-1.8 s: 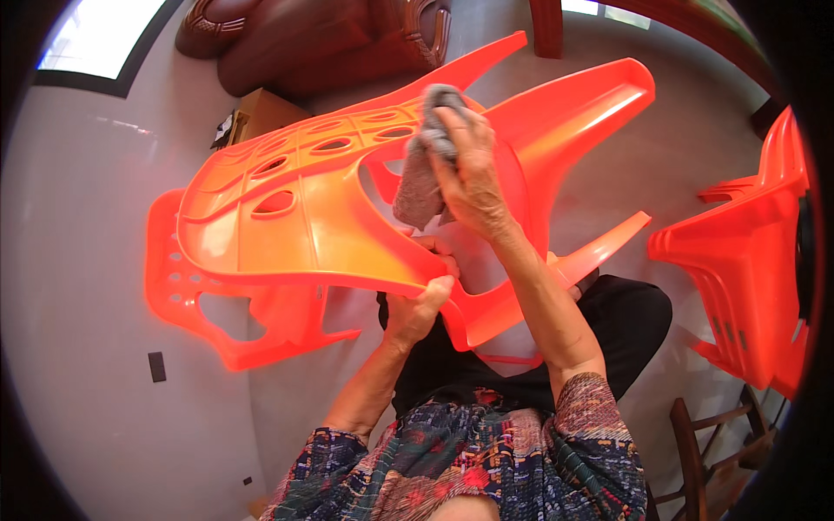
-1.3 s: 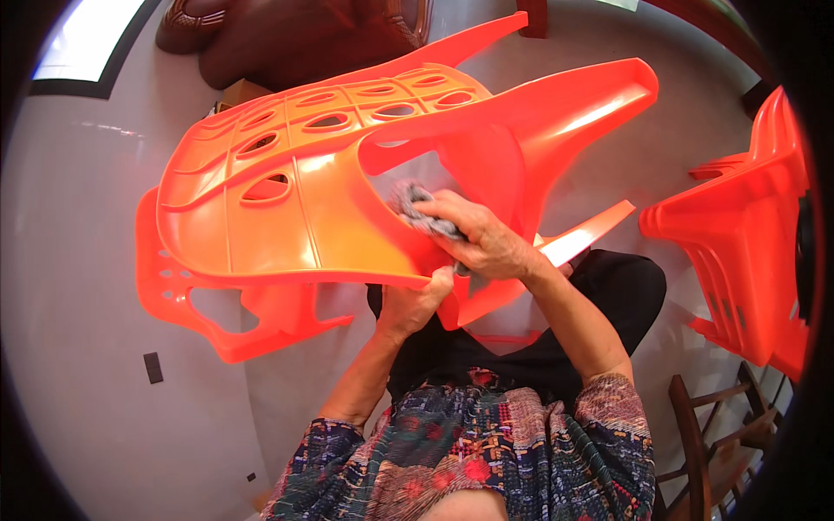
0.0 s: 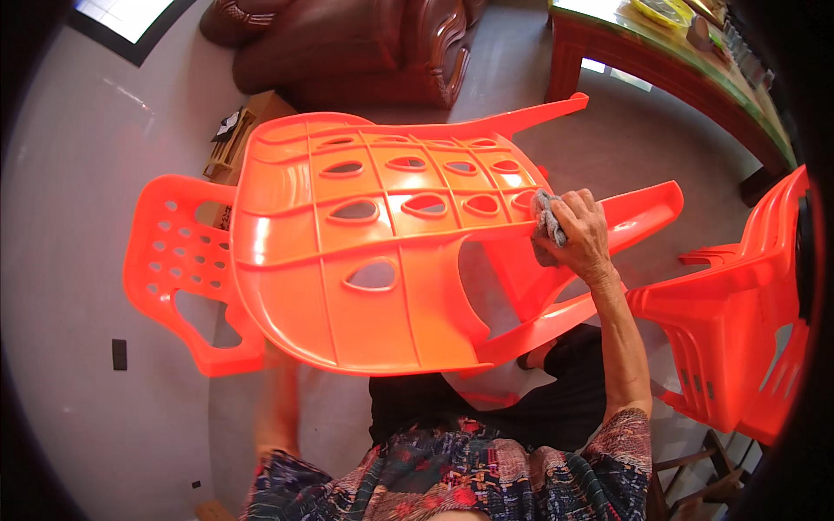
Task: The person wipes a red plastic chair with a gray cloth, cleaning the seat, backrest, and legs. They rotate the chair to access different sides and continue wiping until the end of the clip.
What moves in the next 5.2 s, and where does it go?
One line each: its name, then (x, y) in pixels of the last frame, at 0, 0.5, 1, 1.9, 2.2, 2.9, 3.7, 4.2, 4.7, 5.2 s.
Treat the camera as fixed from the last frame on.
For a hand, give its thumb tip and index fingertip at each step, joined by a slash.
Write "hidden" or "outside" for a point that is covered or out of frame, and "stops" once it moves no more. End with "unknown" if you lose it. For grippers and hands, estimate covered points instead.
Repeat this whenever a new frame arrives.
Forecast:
red plastic armchair: (417, 228) (425, 229) (412, 201) (401, 260) (411, 277) (411, 249) (396, 276) (410, 273) (451, 268) (467, 277)
gray cloth: (547, 224) (538, 222) (528, 258) (425, 270) (398, 211) (305, 314) (426, 272) (449, 279) (349, 315) (568, 212)
left hand: (293, 241)/(281, 222) (267, 188)/(281, 178) (284, 308)/(270, 258) (294, 369)/(310, 343) (339, 398)/(327, 374) (315, 400)/(326, 350) (295, 357)/(279, 315) (290, 371)/(283, 330) (282, 370)/(274, 314) (294, 382)/(265, 335)
right hand: (542, 229)/(552, 210) (532, 225)/(543, 212) (523, 256)/(530, 250) (413, 294)/(415, 245) (385, 180)/(396, 158) (321, 340)/(294, 306) (436, 288)/(439, 251) (447, 295)/(454, 268) (343, 346)/(328, 306) (559, 224)/(571, 208)

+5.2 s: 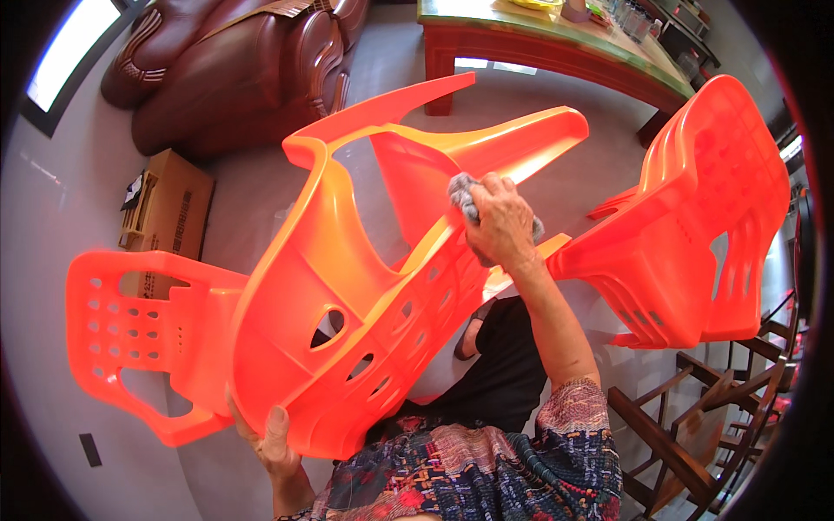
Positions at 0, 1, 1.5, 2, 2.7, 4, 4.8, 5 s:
red plastic armchair: (397, 280) (415, 259) (414, 277) (404, 293) (409, 269) (374, 270) (409, 279) (417, 254)
gray cloth: (472, 202) (574, 133) (546, 120) (423, 141) (386, 120) (366, 196) (335, 337) (394, 303)
left hand: (276, 416)/(235, 382) (266, 416)/(249, 380) (286, 432)/(268, 393) (294, 438)/(275, 396) (317, 449)/(289, 396) (304, 422)/(264, 366) (309, 427)/(270, 369) (329, 430)/(283, 373)
right hand: (467, 214)/(474, 197) (561, 138)/(567, 131) (530, 113)/(540, 112) (400, 144)/(397, 130) (369, 100)/(383, 100) (353, 173)/(348, 153) (332, 392)/(306, 360) (390, 344)/(392, 306)

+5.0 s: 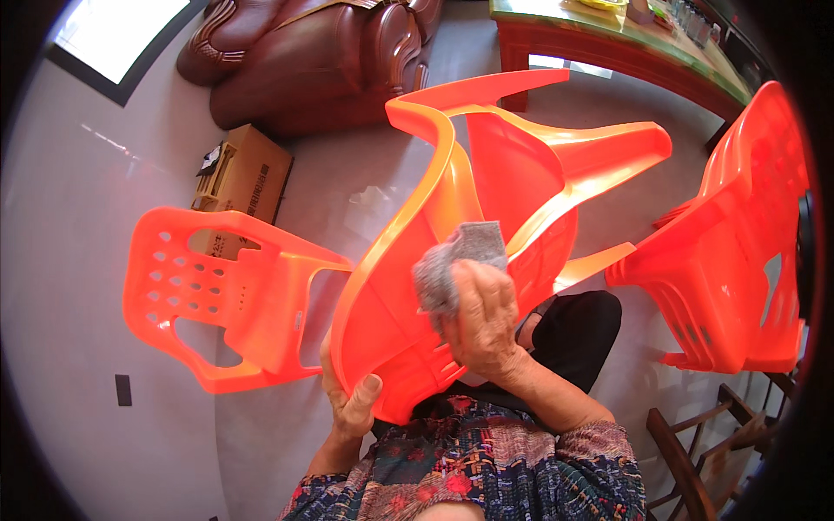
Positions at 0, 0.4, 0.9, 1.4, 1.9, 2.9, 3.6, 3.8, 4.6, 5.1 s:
red plastic armchair: (482, 221) (475, 251) (441, 251) (433, 244) (479, 235) (503, 125) (518, 145) (526, 133) (540, 108) hidden
gray cloth: (456, 263) (565, 203) (481, 270) (497, 359) (569, 331) (674, 179) (613, 308) (607, 312) (699, 310) hidden
left hand: (373, 377)/(341, 320) (370, 376)/(334, 324) (313, 334)/(311, 305) (291, 236)/(304, 215) (302, 182)/(311, 163) (360, 162)/(338, 150) (368, 190)/(361, 182) (371, 186)/(365, 181) (298, 195)/(305, 164) (176, 150)/(207, 99)
right hand: (447, 304)/(454, 264) (560, 200)/(580, 181) (466, 298)/(489, 269) (497, 379)/(504, 344) (545, 346)/(567, 336) (682, 128)/(686, 115) (600, 270)/(638, 261) (599, 285)/(632, 276) (709, 273)/(713, 255) unknown

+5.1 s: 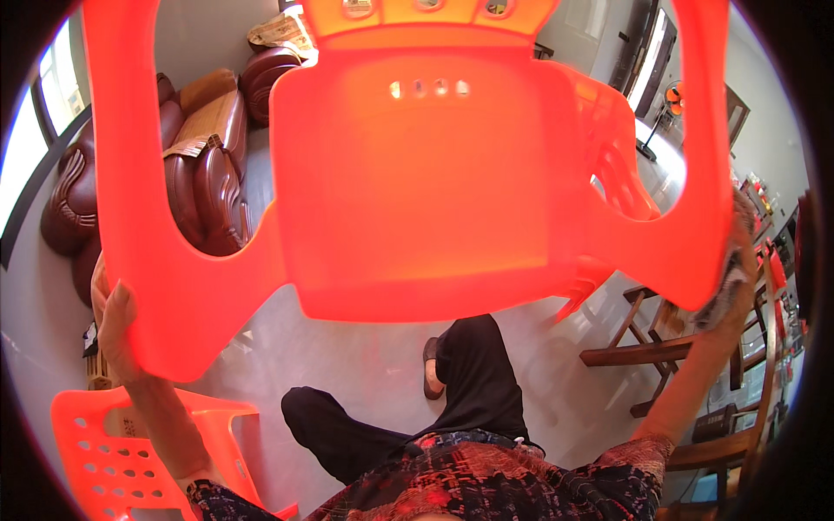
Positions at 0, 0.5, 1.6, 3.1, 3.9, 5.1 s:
red plastic armchair: (424, 117) (603, 156) (615, 145) (625, 171) (618, 184) (481, 210)
gray cloth: (725, 287) hidden hidden (688, 251) (653, 242) (516, 226)
left hand: (114, 279)/(125, 239) (334, 183)/(352, 128) (552, 137)/(538, 125) (535, 103)/(535, 106) (534, 158)/(521, 145) (251, 476)/(229, 480)

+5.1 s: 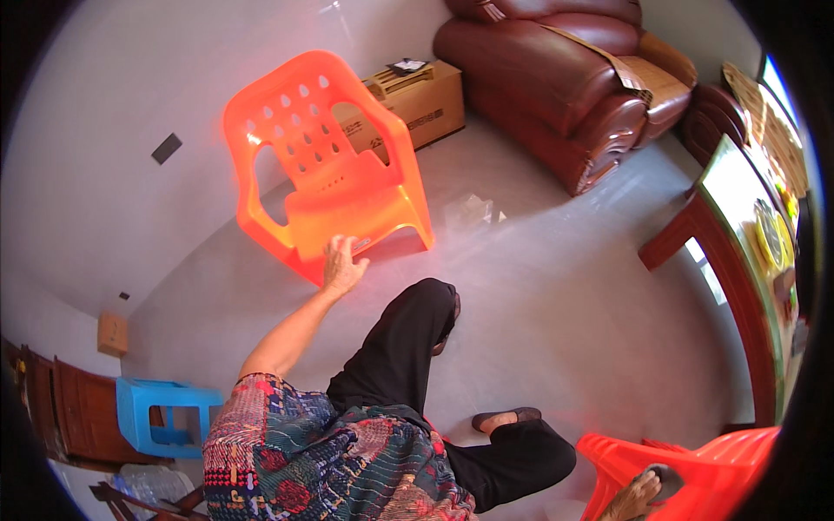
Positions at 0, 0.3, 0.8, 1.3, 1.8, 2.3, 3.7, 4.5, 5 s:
red plastic armchair: (330, 176) (330, 175) (326, 171) (323, 169) (339, 163) (462, 146) (538, 261) (541, 249) (545, 220)
gray cloth: (662, 482) (655, 473) (623, 437) (573, 325) (488, 199) (607, 278) (684, 353) (545, 347) (620, 318)
left hand: (365, 260)/(353, 239) (290, 241)/(258, 240) (258, 214)/(262, 215) (271, 231)/(270, 221) (277, 296)/(274, 269) (357, 205)/(365, 183) (467, 307)/(450, 271) (495, 315)/(491, 303) (488, 329)/(489, 312)
right hand: (642, 469)/(652, 465) (629, 442)/(641, 440) (623, 421)/(637, 415) (587, 302)/(593, 293) (476, 168)/(480, 169) (623, 241)/(628, 235) (686, 342)/(702, 340) (524, 359)/(535, 342) (590, 308)/(607, 294)

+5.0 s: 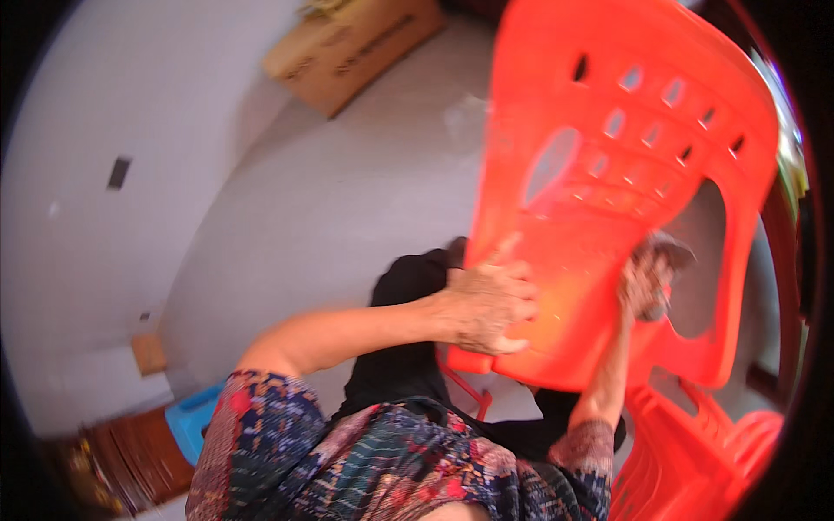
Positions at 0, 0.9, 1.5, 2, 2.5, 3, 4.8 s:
red plastic armchair: (599, 221) (617, 245) (610, 229) (621, 251) (625, 272) (624, 262) (652, 251)
gray cloth: (661, 271) (610, 305) (575, 254) (537, 245) (645, 372) (518, 331) (586, 329)
left hand: (517, 341)/(516, 314) (514, 325)/(512, 306) (511, 329)/(515, 312) (517, 321)/(518, 306) (515, 310)/(514, 294) (512, 304)/(511, 289) (545, 347)/(573, 318)
right hand: (627, 254)/(647, 240) (574, 320)/(593, 300) (544, 263)/(560, 241) (504, 260)/(523, 239) (630, 348)/(645, 358) (488, 344)/(507, 328) (587, 322)/(596, 333)

